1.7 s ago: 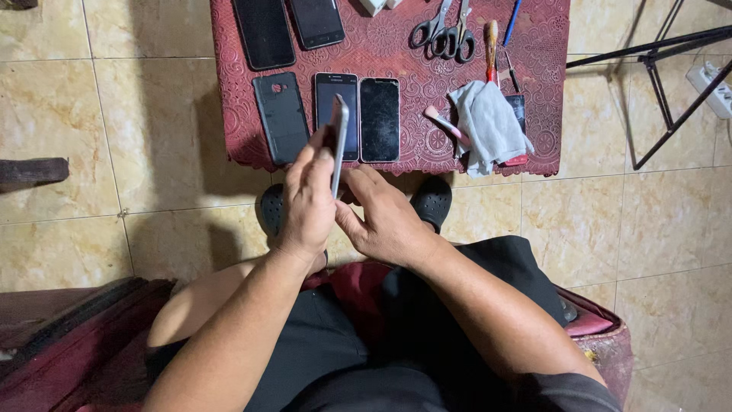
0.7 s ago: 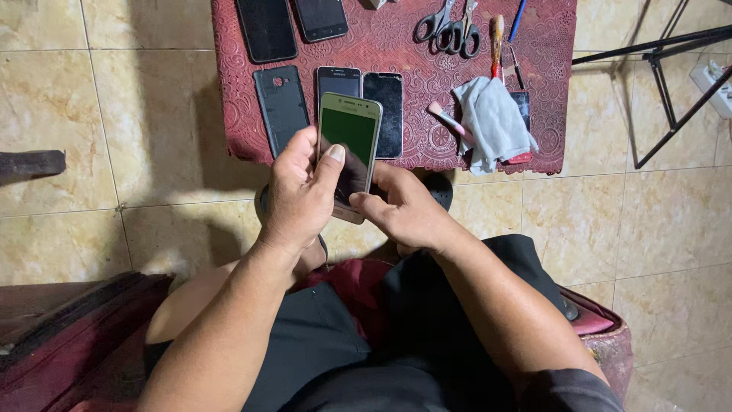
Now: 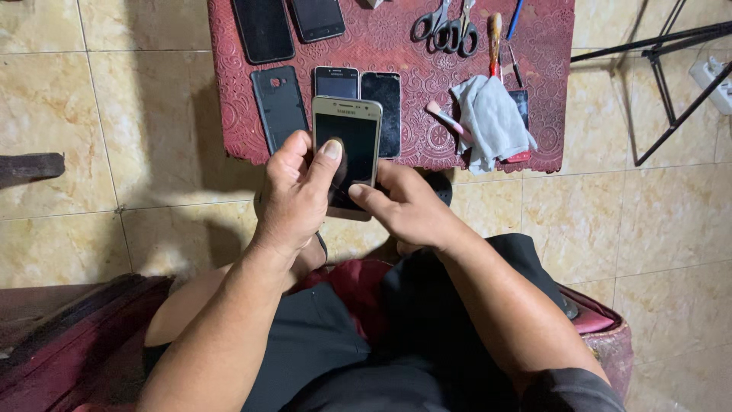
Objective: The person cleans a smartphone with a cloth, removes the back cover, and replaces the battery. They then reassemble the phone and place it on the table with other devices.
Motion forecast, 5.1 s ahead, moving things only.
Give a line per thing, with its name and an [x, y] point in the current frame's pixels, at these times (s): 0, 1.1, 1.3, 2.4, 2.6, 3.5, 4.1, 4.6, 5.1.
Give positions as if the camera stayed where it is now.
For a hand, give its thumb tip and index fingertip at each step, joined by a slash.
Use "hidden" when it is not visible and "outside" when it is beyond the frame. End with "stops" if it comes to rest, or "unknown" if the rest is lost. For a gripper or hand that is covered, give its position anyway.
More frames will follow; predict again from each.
white Samsung smartphone: [344, 157] [323, 152] [316, 151] [297, 147] [284, 134] [214, 130] [161, 125] [159, 119] [288, 119]
black phone back cover: [280, 109] [280, 109] [280, 109] [280, 109] [280, 109] [280, 109] [245, 125] [206, 136] [443, 119]
light grey cleaning cloth: [491, 121] [479, 117] [479, 116] [359, 151] [452, 116] [482, 94] stops
left hand: [336, 144]/[336, 161] [307, 131]/[354, 142] [280, 125]/[342, 130] [253, 128]/[312, 119] [240, 115]/[307, 119] [189, 108]/[245, 110] [129, 102]/[189, 94] [153, 96]/[197, 96] [299, 120]/[299, 114]
right hand: [355, 193]/[347, 183] [480, 122]/[508, 92] [493, 114]/[505, 97] [362, 187]/[355, 153] [454, 117]/[455, 99] [461, 126]/[466, 94] [278, 168]/[279, 145] [293, 151]/[297, 148] [442, 125]/[450, 126]

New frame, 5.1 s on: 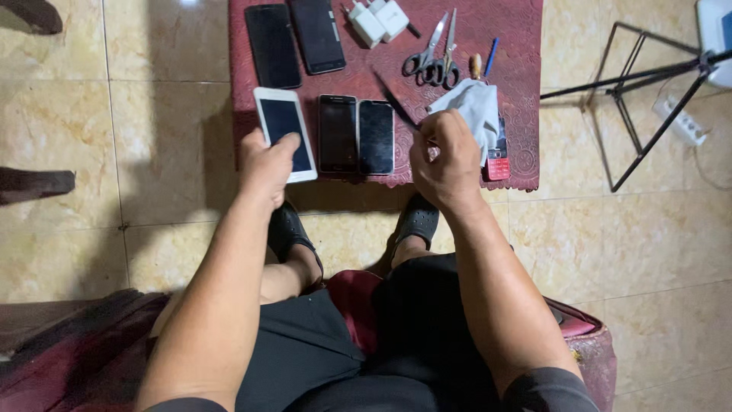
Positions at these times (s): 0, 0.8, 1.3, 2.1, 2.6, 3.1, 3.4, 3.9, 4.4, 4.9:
white Samsung smartphone: [285, 134] [271, 131] [259, 136] stops
black phone back cover: [396, 103] [410, 103] [308, 130] [283, 134] [277, 130] [322, 164] [285, 123] [312, 134] [326, 134] [324, 135]
light grey cleaning cloth: [471, 114] [471, 114] [471, 114] [461, 107] [465, 63] [360, 115] [320, 178] [328, 178] [325, 192] [373, 140]
left hand: [295, 136]/[296, 132] [286, 149]/[265, 116] [286, 149]/[313, 138] [312, 140]/[375, 158] [284, 132]/[352, 138] [318, 155]/[369, 173] [271, 133]/[323, 134] [288, 143]/[326, 146] [286, 140]/[316, 140] [300, 153]/[299, 148]
right hand: [418, 133]/[424, 132] [409, 142]/[418, 137] [328, 214]/[328, 201] [466, 121]/[487, 97] [490, 94]/[494, 81] [354, 162]/[348, 125] [321, 217]/[311, 185] [320, 204]/[321, 180] [335, 217]/[320, 187] [383, 167]/[388, 127]

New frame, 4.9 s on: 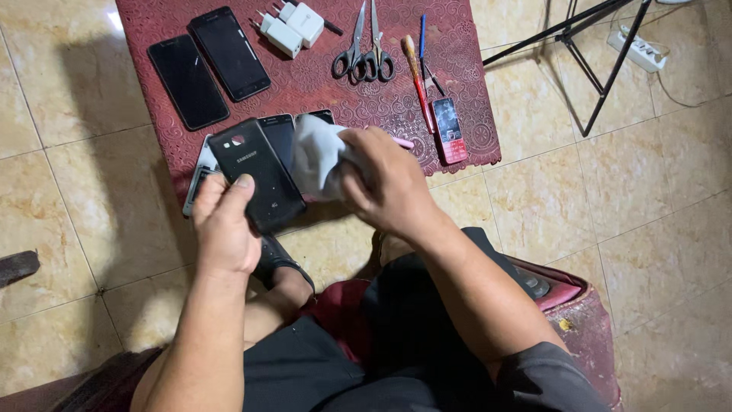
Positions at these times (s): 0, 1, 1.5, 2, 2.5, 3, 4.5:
white Samsung smartphone: [201, 175] [201, 175] [201, 175] [215, 175] [221, 174] [246, 165] [265, 188]
black phone back cover: [256, 175] [300, 187] [326, 158] [327, 160] [326, 161] [307, 169] [281, 189]
light grey cleaning cloth: [321, 157] [392, 101] [383, 110] stops
left hand: [254, 182]/[252, 177] [289, 196]/[295, 186] [259, 184]/[240, 159] [233, 202]/[188, 174] [228, 185]/[207, 180] [241, 176]/[241, 165] [262, 187]/[272, 188]
right hand: [337, 183]/[331, 143] [401, 110]/[411, 76] [340, 159]/[331, 143] [341, 160]/[334, 149] [339, 163]/[332, 145] [324, 165]/[315, 147] [290, 186]/[286, 173]

